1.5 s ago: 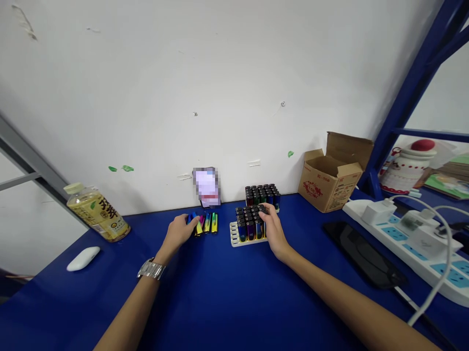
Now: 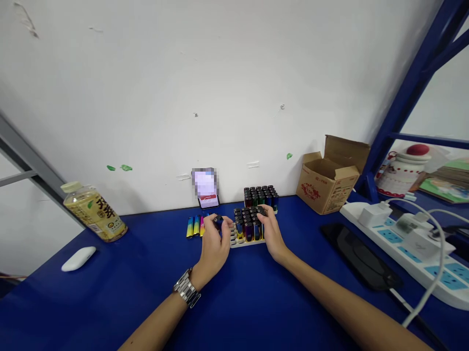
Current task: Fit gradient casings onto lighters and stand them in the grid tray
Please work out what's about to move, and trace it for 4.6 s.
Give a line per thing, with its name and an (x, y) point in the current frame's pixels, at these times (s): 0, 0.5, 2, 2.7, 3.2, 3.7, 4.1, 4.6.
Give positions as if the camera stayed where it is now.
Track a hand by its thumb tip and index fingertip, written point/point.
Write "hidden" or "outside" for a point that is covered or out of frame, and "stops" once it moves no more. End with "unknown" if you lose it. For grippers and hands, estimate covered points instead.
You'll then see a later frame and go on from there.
white-yellow gradient lighter: (218, 223) (224, 220) (214, 251) (214, 251) (214, 251) (214, 251) (220, 238) (219, 234)
white-yellow gradient lighter: hidden hidden hidden (234, 211) (184, 242) (185, 244) (187, 240) (189, 244)
left hand: (226, 222)/(224, 219) (229, 220)/(227, 217) (207, 233)/(200, 239) (241, 211)/(240, 205) (193, 242)/(190, 233) (198, 258)/(195, 235) (218, 242)/(208, 225) (251, 234)/(249, 235)

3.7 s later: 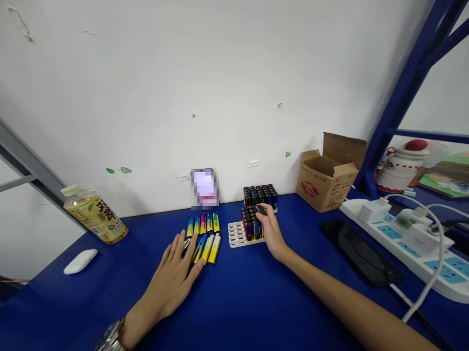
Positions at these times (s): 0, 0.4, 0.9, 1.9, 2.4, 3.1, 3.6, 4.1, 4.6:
white grid tray: (246, 236) (246, 236) (253, 239) (252, 239) (255, 240) (250, 237) (256, 233) stops
pink-yellow gradient lighter: hidden hidden hidden hidden (244, 253) (255, 269) stops
white-yellow gradient lighter: (215, 249) (220, 238) stops
left hand: (199, 258)/(196, 236) (218, 242)/(209, 226) (251, 233)/(249, 234) (251, 225)/(246, 222) (247, 223)/(243, 224) (227, 214)/(222, 219) (225, 212)/(219, 213) (234, 215)/(226, 208) (236, 215)/(229, 204)
right hand: (259, 213)/(256, 207) (259, 213)/(256, 208) (260, 213)/(256, 207) (259, 213)/(256, 209) (259, 213)/(255, 210) (266, 214)/(261, 211) (273, 211)/(268, 208) stops

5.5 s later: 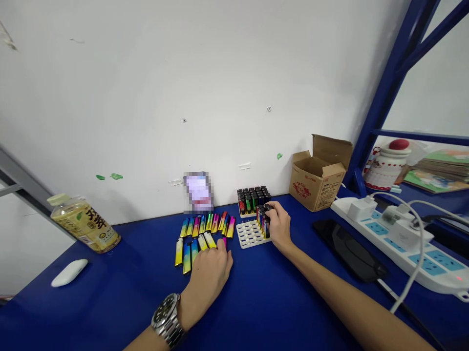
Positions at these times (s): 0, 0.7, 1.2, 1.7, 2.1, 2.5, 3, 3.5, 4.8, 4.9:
white grid tray: (253, 233) (256, 239) (254, 237) (251, 237) (250, 235) (249, 233) (249, 233) (249, 233) (233, 226) (233, 226)
white-yellow gradient lighter: (179, 252) (179, 252) (179, 252) (179, 252) (179, 252) (179, 252) (167, 247) (160, 244) (166, 247) (166, 247)
red-gold gradient lighter: hidden hidden hidden hidden (236, 208) (220, 229) (198, 257) (176, 284) (182, 250) (182, 250)
right hand: (270, 210)/(263, 208) (268, 205)/(258, 210) (266, 206)/(257, 209) (266, 206)/(258, 209) (264, 207)/(257, 209) (258, 212)/(257, 211) (258, 208)/(255, 208) (254, 222)/(252, 219) (233, 217)/(231, 219) (255, 211)/(253, 209)

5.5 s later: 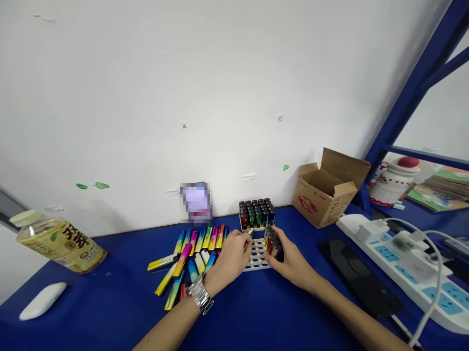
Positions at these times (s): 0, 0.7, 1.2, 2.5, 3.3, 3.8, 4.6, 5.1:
white grid tray: (257, 256) (263, 270) (272, 273) (269, 263) (281, 251) (284, 247) (282, 251) (236, 345)
red-gold gradient lighter: (183, 292) (183, 292) (183, 292) (183, 292) (183, 292) (183, 292) (183, 292) (177, 306)
white-yellow gradient lighter: hidden hidden hidden hidden hidden (243, 255) (234, 261) (234, 261)
left hand: (248, 242)/(252, 248) (233, 255)/(237, 252) (270, 242)/(267, 230) (264, 231)/(257, 238) (247, 249)/(242, 254) (232, 241)/(228, 239) (195, 273)/(196, 259) (184, 302)/(181, 306)
right hand: (266, 254)/(267, 227) (277, 249)/(275, 244) (276, 246)/(272, 237) (274, 244)/(274, 239) (282, 243)/(278, 242) (251, 254)/(250, 248) (276, 258)/(267, 246) outside/(235, 320)

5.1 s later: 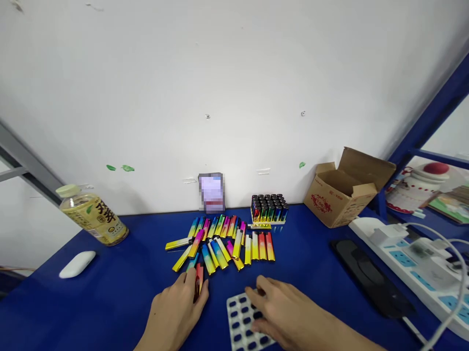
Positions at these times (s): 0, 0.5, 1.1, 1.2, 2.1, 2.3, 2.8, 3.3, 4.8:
white grid tray: (248, 321) (227, 292) (232, 291) stops
red-gold gradient lighter: (199, 278) (193, 280) (208, 230) (210, 230) (214, 244) (216, 244) (217, 239) (209, 264) (205, 272)
white-yellow gradient lighter: (248, 250) (248, 250) (244, 233) (252, 228) (263, 238) (263, 238) (262, 238) (234, 260) (209, 272)
left hand: (200, 279)/(195, 283) (194, 282)/(188, 293) (219, 233)/(220, 239) (220, 233)/(221, 238) (212, 230)/(213, 261) (215, 228)/(217, 260) (213, 234)/(223, 242) (211, 260)/(212, 257) (191, 252)/(190, 256)
right hand: (253, 329)/(246, 300) (226, 279)/(233, 272) (243, 235)/(246, 240) (249, 230)/(249, 233) (259, 223)/(261, 247) (260, 226)/(261, 248) (259, 223)/(260, 246) (232, 250)/(229, 262) (229, 245)/(233, 250)

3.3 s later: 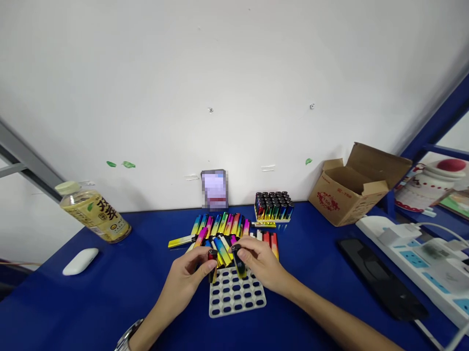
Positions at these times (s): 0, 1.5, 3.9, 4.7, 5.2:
white-yellow gradient lighter: (239, 261) (213, 274) stops
magenta-gold gradient lighter: (201, 237) (201, 237) (206, 236) (205, 235) (214, 285)
left hand: (215, 259)/(215, 256) (194, 251)/(192, 254) (205, 218)/(210, 242) (205, 234)/(209, 240) (214, 286)/(218, 272)
right hand: (236, 250)/(233, 262) (232, 244)/(237, 248) (240, 225)/(250, 237) (239, 223)/(244, 243) (243, 216)/(233, 224)

